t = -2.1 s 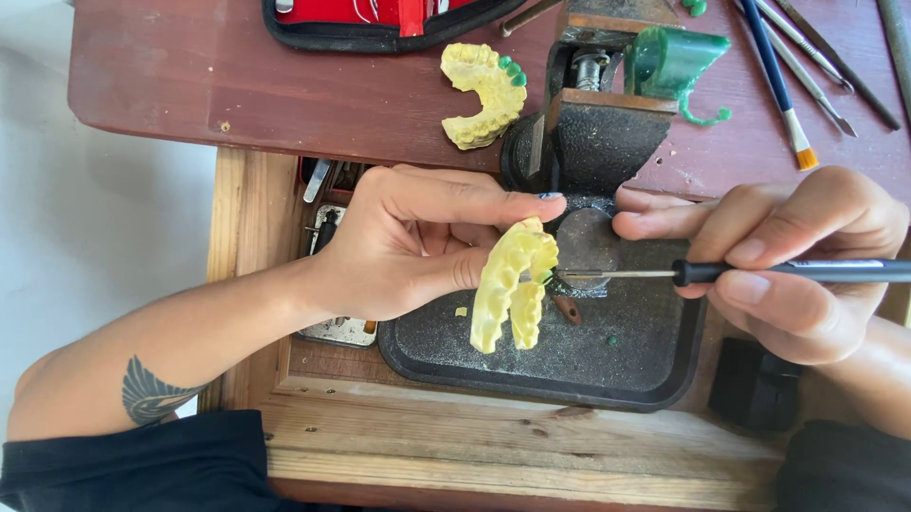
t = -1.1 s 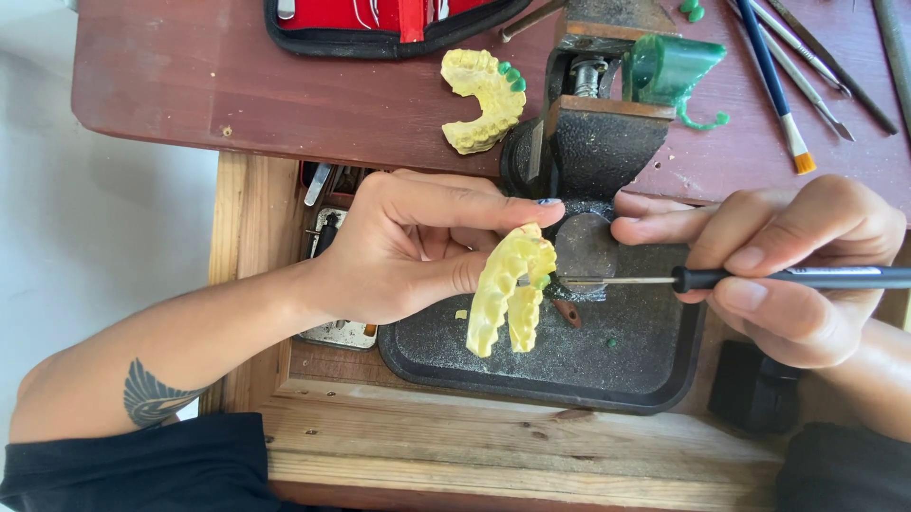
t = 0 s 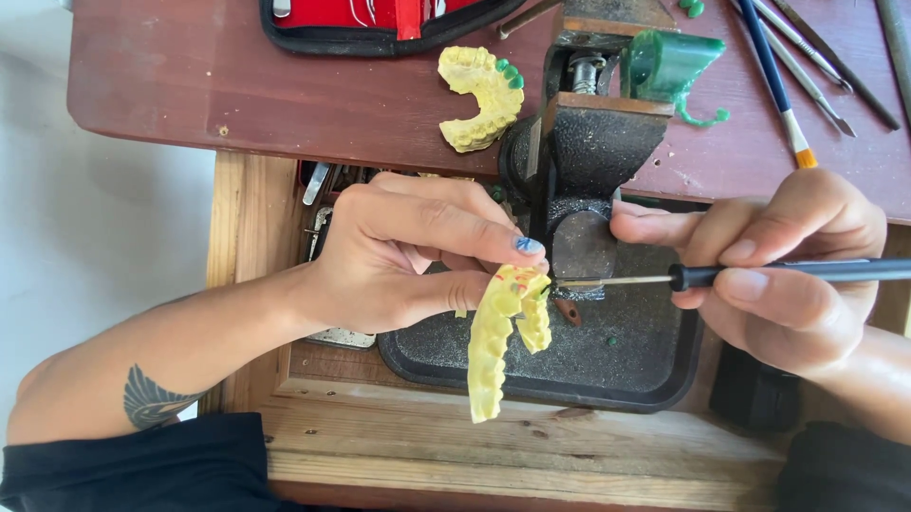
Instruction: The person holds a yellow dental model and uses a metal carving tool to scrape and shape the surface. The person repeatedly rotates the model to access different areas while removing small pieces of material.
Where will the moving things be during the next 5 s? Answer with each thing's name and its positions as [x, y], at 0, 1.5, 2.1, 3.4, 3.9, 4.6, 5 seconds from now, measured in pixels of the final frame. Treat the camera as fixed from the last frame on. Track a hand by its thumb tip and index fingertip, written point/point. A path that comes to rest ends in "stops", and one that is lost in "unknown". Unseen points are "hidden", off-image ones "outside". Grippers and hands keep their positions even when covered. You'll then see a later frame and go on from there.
yellow dental arch model: [498, 316] [493, 320] [489, 316] [482, 310] [480, 310] [473, 279] [440, 182]
black-handled wax carving pen: [754, 273] [758, 266] [755, 272] [758, 271] [759, 269] [793, 261] [886, 215]
left hand: [501, 292]/[525, 251] [500, 299]/[525, 265] [503, 291]/[524, 259] [501, 289]/[526, 255] [502, 290]/[526, 255] [501, 271]/[526, 216] [464, 227]/[509, 157]
right hand: [733, 278]/[753, 262] [737, 276]/[751, 256] [737, 284]/[752, 264] [736, 280]/[752, 264] [737, 277]/[753, 261] [786, 270]/[795, 254] [892, 216]/[901, 200]

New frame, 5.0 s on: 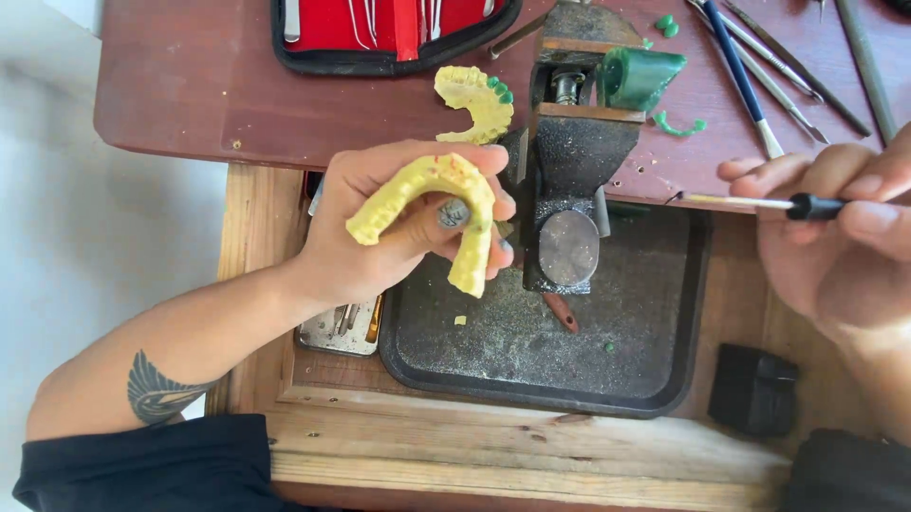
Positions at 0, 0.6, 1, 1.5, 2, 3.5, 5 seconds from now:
yellow dental arch model: [434, 182] [425, 192] [520, 312] [539, 304] [542, 299] [525, 294] [522, 283]
black-handled wax carving pen: [847, 210] [815, 140] [812, 133] [801, 130] stops
left hand: [456, 221]/[496, 159] [443, 227]/[466, 128] [490, 285]/[493, 278] [501, 321]/[518, 318] [513, 307]/[510, 311] [513, 323]/[512, 261] [504, 315]/[520, 242]
right hand: [853, 212]/[858, 196] [795, 137]/[815, 128] [794, 125]/[813, 126] stops

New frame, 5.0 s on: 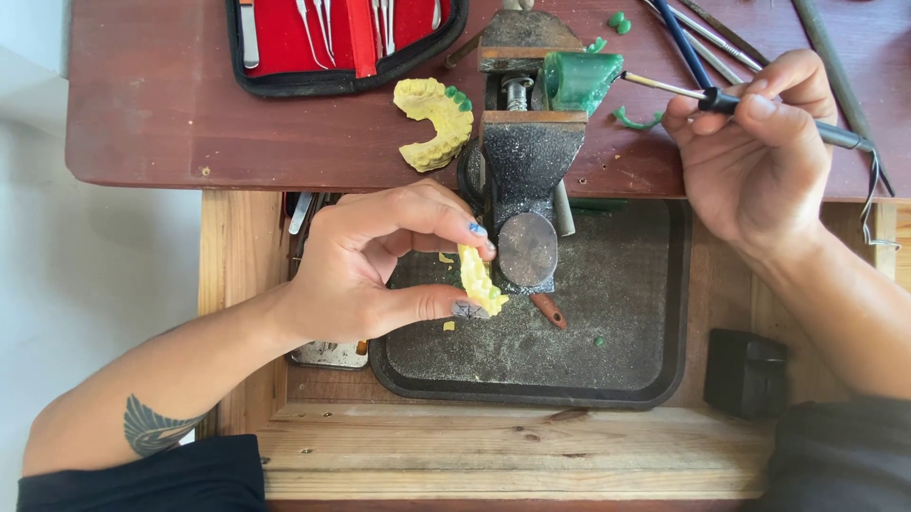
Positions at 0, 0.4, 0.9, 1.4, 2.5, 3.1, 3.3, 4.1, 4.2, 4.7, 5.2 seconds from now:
black-handled wax carving pen: [749, 110] [778, 142] [683, 284] [676, 286] [673, 282] [720, 216] [757, 132] [738, 118] stops
left hand: [466, 314]/[473, 241] [460, 312]/[461, 237] [468, 322]/[469, 257] [471, 319]/[469, 257] [474, 319]/[471, 257] [472, 323]/[469, 261] [468, 314]/[467, 253] [466, 311]/[472, 242] stops
right hand: [742, 102]/[757, 104] [779, 140]/[785, 136] [668, 290]/[681, 277] [661, 301]/[675, 278] [658, 291]/[676, 272] [718, 220]/[724, 203] [750, 126]/[755, 122] [735, 116]/[748, 108] stops

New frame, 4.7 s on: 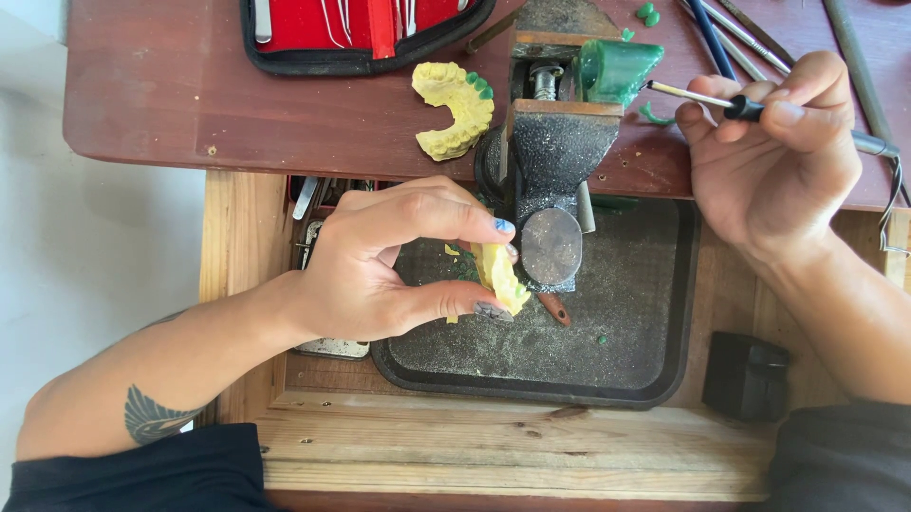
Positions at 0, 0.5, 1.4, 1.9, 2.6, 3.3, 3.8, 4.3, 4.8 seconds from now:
black-handled wax carving pen: [774, 117] [773, 117] [770, 116] [771, 114] [719, 296] [700, 289] [700, 288] [701, 285] [771, 181]
left hand: [490, 307]/[502, 235] [492, 307]/[501, 232] [489, 300]/[501, 230] [490, 298]/[502, 229] [482, 289]/[495, 218] stops
right hand: [766, 115]/[786, 112] [763, 115]/[785, 111] [761, 118]/[782, 111] [763, 116]/[782, 111] [704, 302]/[722, 284] [685, 298]/[704, 279] [684, 297]/[706, 276] [683, 293]/[705, 274] [771, 185]/[775, 171]

